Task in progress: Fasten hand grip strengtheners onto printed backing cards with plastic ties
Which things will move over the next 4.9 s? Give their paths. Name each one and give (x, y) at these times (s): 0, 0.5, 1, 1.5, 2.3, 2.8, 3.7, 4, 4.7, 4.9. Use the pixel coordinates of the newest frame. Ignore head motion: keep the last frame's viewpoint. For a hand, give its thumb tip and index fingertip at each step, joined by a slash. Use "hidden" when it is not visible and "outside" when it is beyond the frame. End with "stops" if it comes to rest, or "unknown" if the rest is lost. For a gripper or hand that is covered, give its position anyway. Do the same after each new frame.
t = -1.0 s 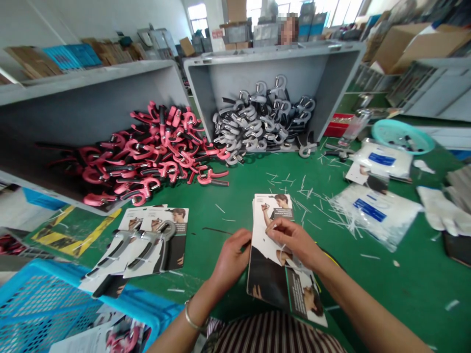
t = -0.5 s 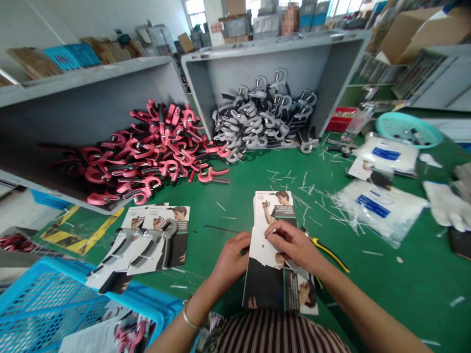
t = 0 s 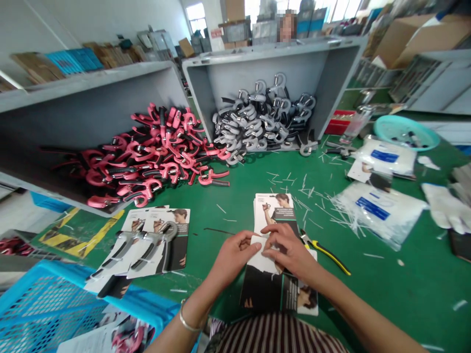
printed backing card: (278, 277) (275, 239) stops
pink hand grip strengthener: (213, 178) (213, 178) (235, 188) (275, 218) (279, 232) stops
white plastic tie: (260, 236) (275, 253) (275, 253) (275, 253) hidden hidden hidden hidden hidden hidden
left hand: (262, 247)/(260, 243) (260, 243)/(255, 243) (232, 224)/(232, 220) (261, 219)/(263, 212) (279, 225)/(283, 225) (279, 226)/(282, 226) (278, 228)/(282, 228) (276, 224)/(280, 224) (276, 226)/(281, 226) (278, 227)/(281, 229)
right hand: (266, 253)/(268, 254) (242, 187)/(240, 188) (241, 187)/(247, 189) (296, 228)/(293, 236) (283, 227)/(281, 231) (281, 234)/(279, 239) (280, 229)/(278, 233) (279, 234)/(275, 235) (278, 233)/(276, 235) (279, 228)/(278, 233)

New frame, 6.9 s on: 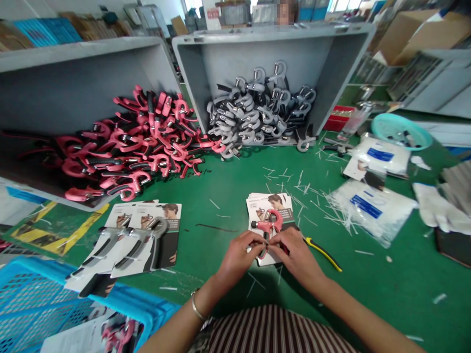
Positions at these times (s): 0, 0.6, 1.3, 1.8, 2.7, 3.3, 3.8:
yellow-handled cutting pliers: (316, 250) (316, 250) (316, 250) (316, 250) (328, 265) (299, 246) (296, 243)
white plastic tie: (266, 244) (269, 246) (266, 244) (266, 248) (270, 257) stops
left hand: (263, 245)/(266, 246) (266, 246)/(268, 247) (266, 246)/(264, 252) (266, 253)/(264, 241) (264, 239)/(263, 226) stops
right hand: (269, 246)/(271, 247) (272, 247)/(275, 250) (268, 249)/(271, 249) (271, 248)/(272, 251) (335, 284)/(316, 260) (303, 253)/(297, 229) (299, 250)/(292, 238)

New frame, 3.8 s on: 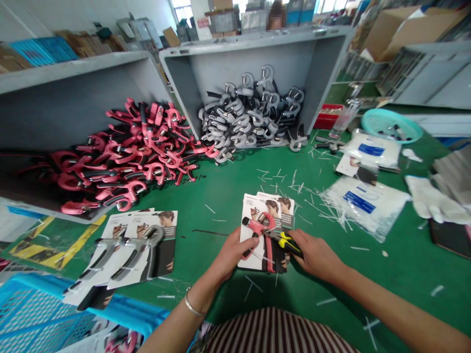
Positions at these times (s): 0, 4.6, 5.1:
printed backing card: (261, 235) hidden (93, 250)
pink hand grip strengthener: (263, 232) hidden (82, 252)
yellow-handled cutting pliers: (289, 243) (313, 243) (313, 243)
left hand: (258, 239)/(257, 231) outside outside
right hand: (293, 250)/(286, 239) outside unknown

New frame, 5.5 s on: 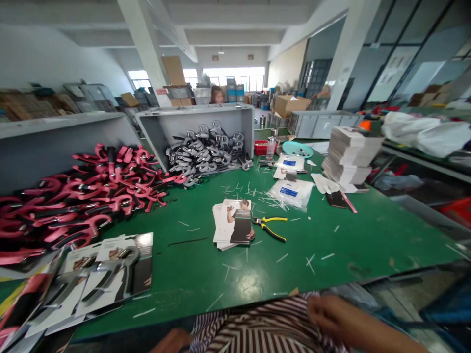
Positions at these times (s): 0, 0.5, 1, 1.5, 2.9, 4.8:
printed backing card: (236, 222) (237, 219) (236, 215) (236, 217) (214, 229) (217, 230)
right hand: (311, 311)/(313, 321) (271, 201)/(271, 203) (260, 173)/(261, 177) (244, 210)/(242, 214) (216, 212)/(214, 215) (218, 219)/(214, 220)

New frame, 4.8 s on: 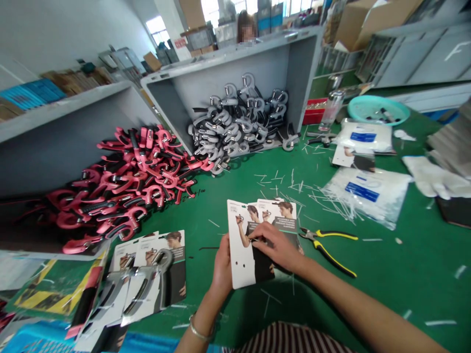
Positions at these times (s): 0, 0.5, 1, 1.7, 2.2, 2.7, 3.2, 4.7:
printed backing card: (252, 243) (253, 252) (262, 241) (267, 276) (268, 270) (289, 267) (289, 275) (284, 305)
white plastic tie: hidden hidden (308, 189) (287, 241) (269, 238) (279, 249) (275, 254) (270, 270)
right hand: (255, 243)/(249, 243) (293, 227)/(290, 228) (315, 193)/(315, 194) (283, 243)/(281, 239) (268, 246)/(265, 245) (271, 239)/(273, 240) (266, 246)/(270, 247) (265, 268)/(267, 270)

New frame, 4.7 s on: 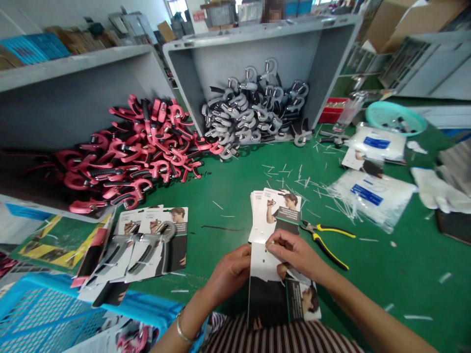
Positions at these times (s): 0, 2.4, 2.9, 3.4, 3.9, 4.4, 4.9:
printed backing card: (281, 282) (285, 227) (287, 231) stops
pink hand grip strengthener: hidden (226, 200) (229, 216) (247, 213) (288, 229) (284, 228) (284, 227)
white plastic tie: (274, 249) hidden hidden hidden hidden (285, 220) (283, 220)
left hand: (256, 266)/(267, 270) (238, 201)/(231, 195) (226, 207)/(223, 207) (243, 224)/(240, 223) (279, 228)/(276, 239) (285, 220)/(287, 220) (281, 219)/(283, 219)
right hand: (270, 247)/(270, 250) (318, 229)/(310, 221) unknown

